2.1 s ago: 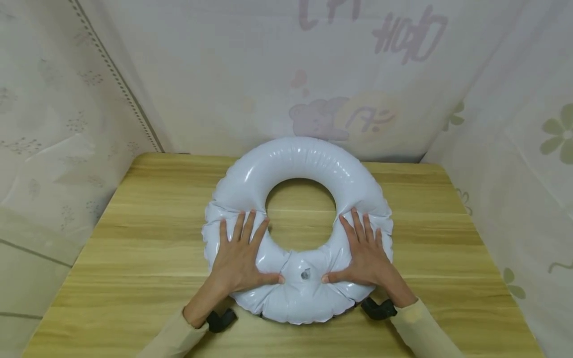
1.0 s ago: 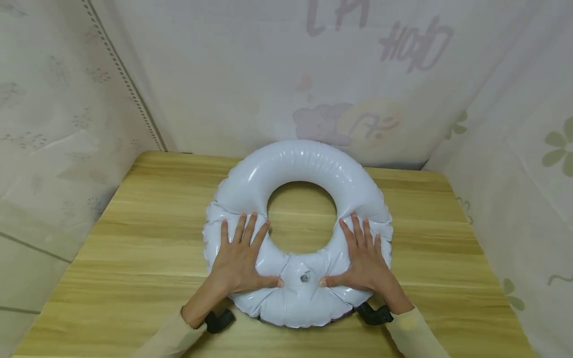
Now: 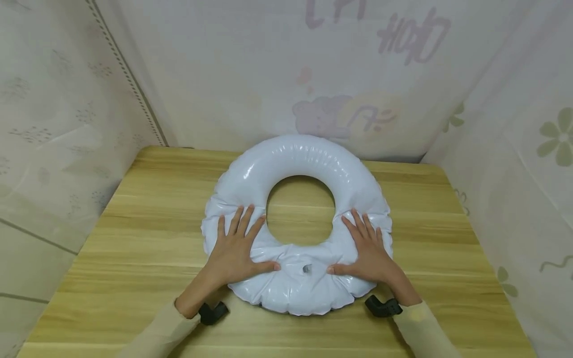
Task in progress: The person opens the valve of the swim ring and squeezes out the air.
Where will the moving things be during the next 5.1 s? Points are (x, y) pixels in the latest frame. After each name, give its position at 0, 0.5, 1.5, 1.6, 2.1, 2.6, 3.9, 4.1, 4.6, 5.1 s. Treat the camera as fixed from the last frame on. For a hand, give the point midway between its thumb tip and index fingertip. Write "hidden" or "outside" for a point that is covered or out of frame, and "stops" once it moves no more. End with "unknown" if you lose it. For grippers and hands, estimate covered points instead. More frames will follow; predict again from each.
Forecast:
white inflatable swim ring: (298, 224) (298, 230) (298, 234) (298, 234) stops
left hand: (264, 242) (257, 237) (283, 147) (284, 147) (283, 153) unknown

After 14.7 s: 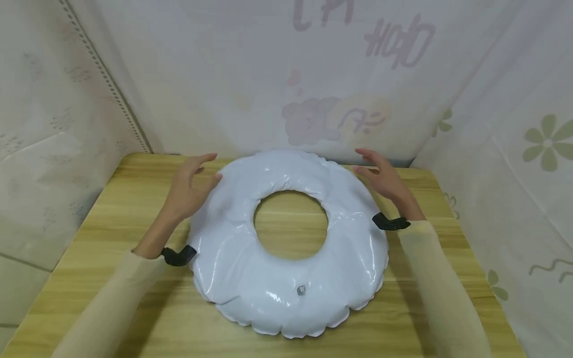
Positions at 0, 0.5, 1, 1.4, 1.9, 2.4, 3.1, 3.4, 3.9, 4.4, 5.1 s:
left hand: (210, 165) (220, 213) (237, 223) unknown
right hand: (349, 158) (341, 209) (330, 226) (327, 228) unknown

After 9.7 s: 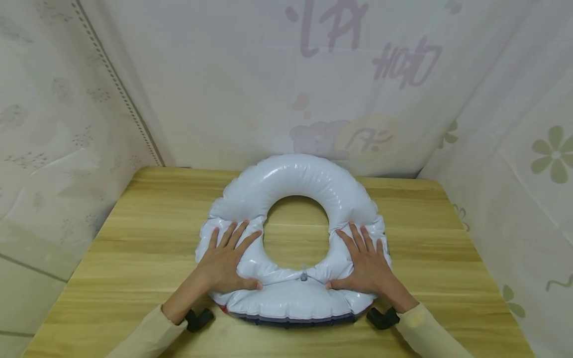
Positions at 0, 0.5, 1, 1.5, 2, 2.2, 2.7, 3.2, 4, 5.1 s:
white inflatable swim ring: (295, 240) (295, 240) (295, 240) (295, 240) (295, 240) (295, 240) (295, 239) (295, 237) (296, 236) (297, 253)

